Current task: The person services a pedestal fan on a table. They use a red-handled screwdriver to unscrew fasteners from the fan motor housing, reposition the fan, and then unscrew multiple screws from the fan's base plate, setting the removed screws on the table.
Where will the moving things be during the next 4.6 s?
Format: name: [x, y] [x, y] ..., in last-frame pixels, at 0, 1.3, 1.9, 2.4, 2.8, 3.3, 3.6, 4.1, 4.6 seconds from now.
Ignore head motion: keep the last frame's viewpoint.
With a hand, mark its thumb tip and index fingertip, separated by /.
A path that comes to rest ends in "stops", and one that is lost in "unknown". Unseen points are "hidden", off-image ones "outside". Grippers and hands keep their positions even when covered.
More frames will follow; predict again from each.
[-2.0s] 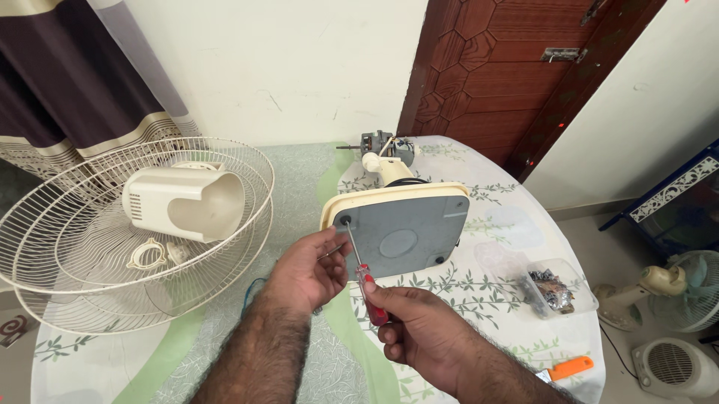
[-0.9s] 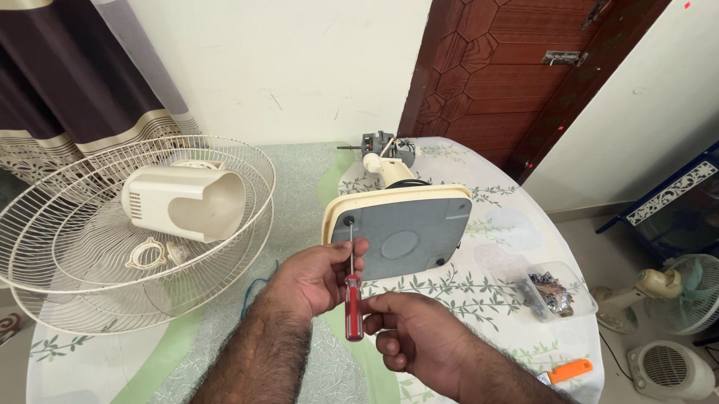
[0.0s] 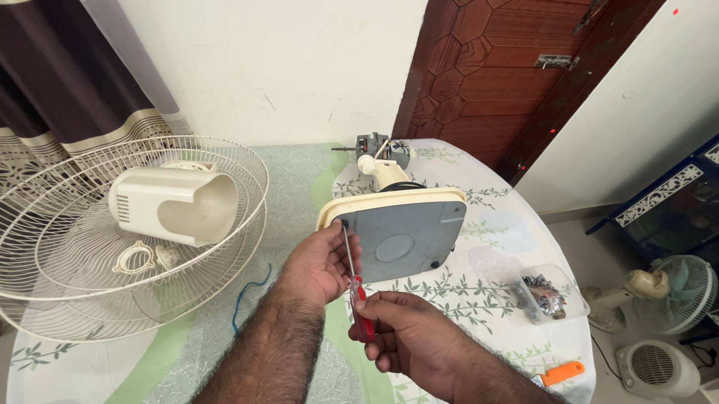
red-handled screwdriver: [356, 287] [351, 320] [365, 325] [384, 324] [414, 322] [439, 318] [427, 313] [409, 316] [408, 316]
screw with black rubber foot: [343, 223] [319, 267] [285, 313] [281, 314] [281, 314] hidden hidden hidden hidden
left hand: [337, 224]/[347, 234] [315, 265]/[328, 270] [282, 318]/[300, 323] [330, 285]/[340, 293] [382, 265]/[384, 264] [404, 206]/[394, 189] [411, 220]/[386, 189] [403, 231]/[371, 208] [398, 227]/[365, 205]
right hand: [360, 301]/[360, 315] [361, 336]/[365, 348] [372, 334]/[372, 353] [389, 330]/[383, 343] [425, 329]/[413, 333] [440, 324]/[436, 338] [429, 321]/[426, 334] [411, 325]/[408, 336] [412, 322]/[405, 335]

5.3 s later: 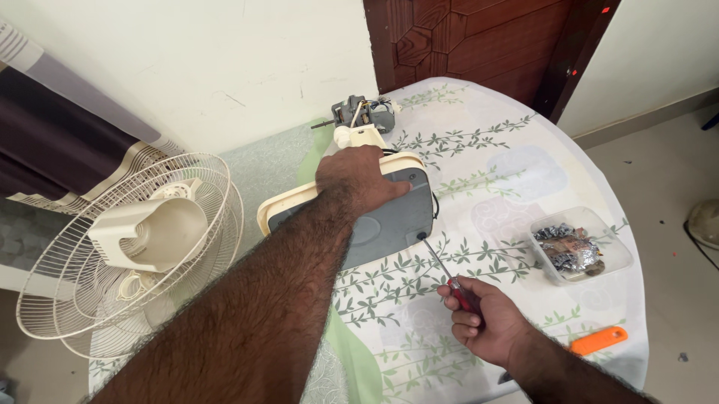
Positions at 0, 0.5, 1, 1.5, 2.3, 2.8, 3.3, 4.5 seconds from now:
left hand: [408, 192]/[373, 172] [410, 192]/[373, 173] [411, 191]/[376, 171] [409, 191]/[375, 172] [411, 192]/[376, 172] [412, 191]/[378, 168] [412, 190]/[377, 168] [384, 131]/[374, 132]
right hand: [460, 282]/[445, 292] [451, 280]/[445, 301] [460, 282]/[450, 302] [442, 287]/[455, 300] [440, 282]/[451, 297] [444, 286]/[450, 297] stops

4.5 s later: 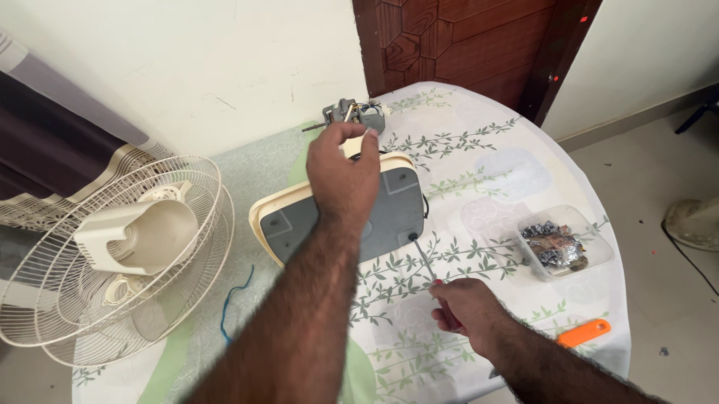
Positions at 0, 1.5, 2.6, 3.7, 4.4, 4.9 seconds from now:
left hand: [373, 133]/[364, 135] [437, 273]/[433, 275] [434, 266]/[432, 279] [436, 266]/[436, 277] [425, 277]/[436, 275] [439, 269]/[437, 283]
right hand: [435, 288]/[435, 299] [445, 289]/[440, 289] [430, 298]/[434, 305] [426, 297]/[434, 311] [439, 286]/[428, 311] [427, 302]/[433, 307]

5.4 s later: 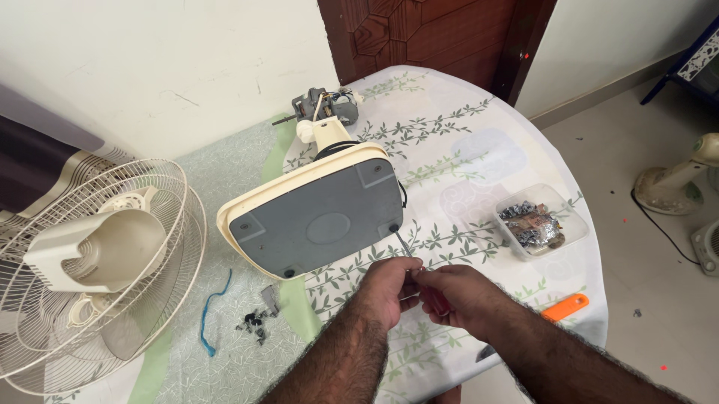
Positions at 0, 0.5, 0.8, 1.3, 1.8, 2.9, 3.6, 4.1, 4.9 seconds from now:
left hand: [417, 262]/[419, 267] [407, 255]/[419, 263] [426, 259]/[424, 275] [411, 269]/[417, 264] [387, 238]/[392, 242] [385, 231]/[395, 237] stops
right hand: [418, 273]/[422, 287] [425, 278]/[417, 293] [419, 284]/[418, 292] [429, 280]/[417, 295] [420, 290]/[420, 292] [427, 285]/[425, 292] [426, 280]/[423, 293] [427, 281]/[422, 293] [430, 285]/[426, 292]

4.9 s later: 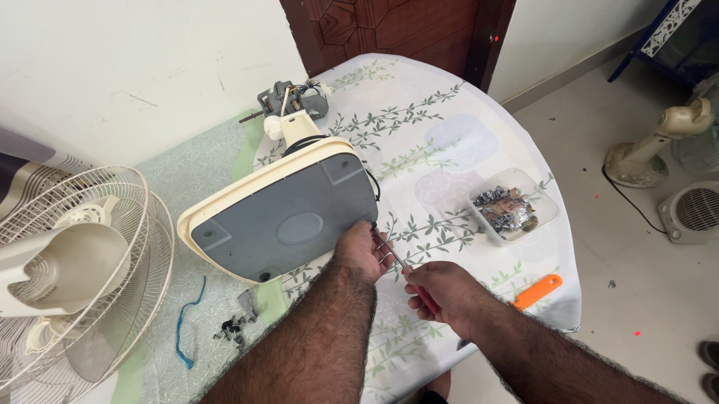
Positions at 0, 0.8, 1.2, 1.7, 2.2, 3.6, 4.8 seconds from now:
red-handled screwdriver: [407, 270] [408, 283] [377, 302] [342, 318] [342, 314] [348, 298] [361, 283]
screw with black rubber foot: [372, 226] [364, 241] [305, 280] [210, 344] [210, 349] stops
screw with black rubber foot: [265, 276] [265, 276] [265, 276] [265, 276] [265, 276] [265, 276] [278, 268]
left hand: [367, 222]/[380, 229] [363, 237]/[373, 242] [326, 267]/[338, 269] [276, 305]/[288, 309] [267, 323]/[278, 327] [291, 208]/[268, 173] [298, 187]/[293, 163]
right hand: [411, 276]/[408, 283] [408, 288]/[409, 295] [381, 308]/[381, 314] [342, 326]/[344, 330] [344, 320]/[346, 326] [350, 302]/[346, 309] [366, 283]/[359, 290]

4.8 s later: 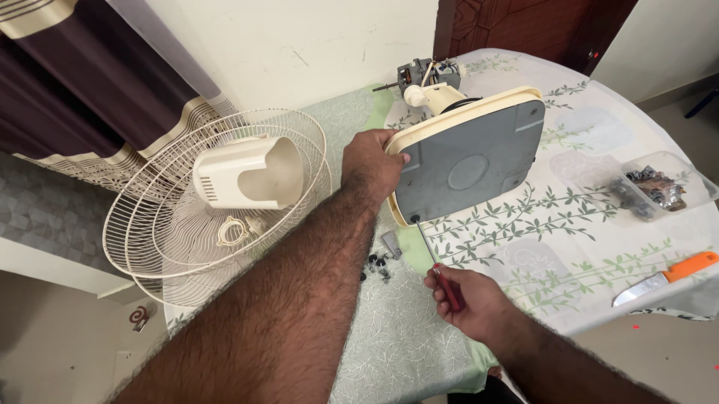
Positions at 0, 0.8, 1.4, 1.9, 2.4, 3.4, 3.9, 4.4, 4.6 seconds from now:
left hand: [408, 159]/[401, 138] [411, 158]/[403, 139] [411, 160]/[403, 140] [411, 159]/[403, 138] [414, 250]/[411, 255] [438, 263]/[437, 270] [429, 258]/[442, 261] [442, 244]/[444, 259] [437, 247]/[442, 260]
right hand: [443, 269]/[434, 275] [440, 272]/[435, 277] [445, 264]/[435, 276] [436, 265]/[440, 283] [441, 265]/[442, 279] [458, 278]/[439, 298] [458, 277]/[442, 284] [437, 274]/[448, 284] [456, 267]/[444, 282]

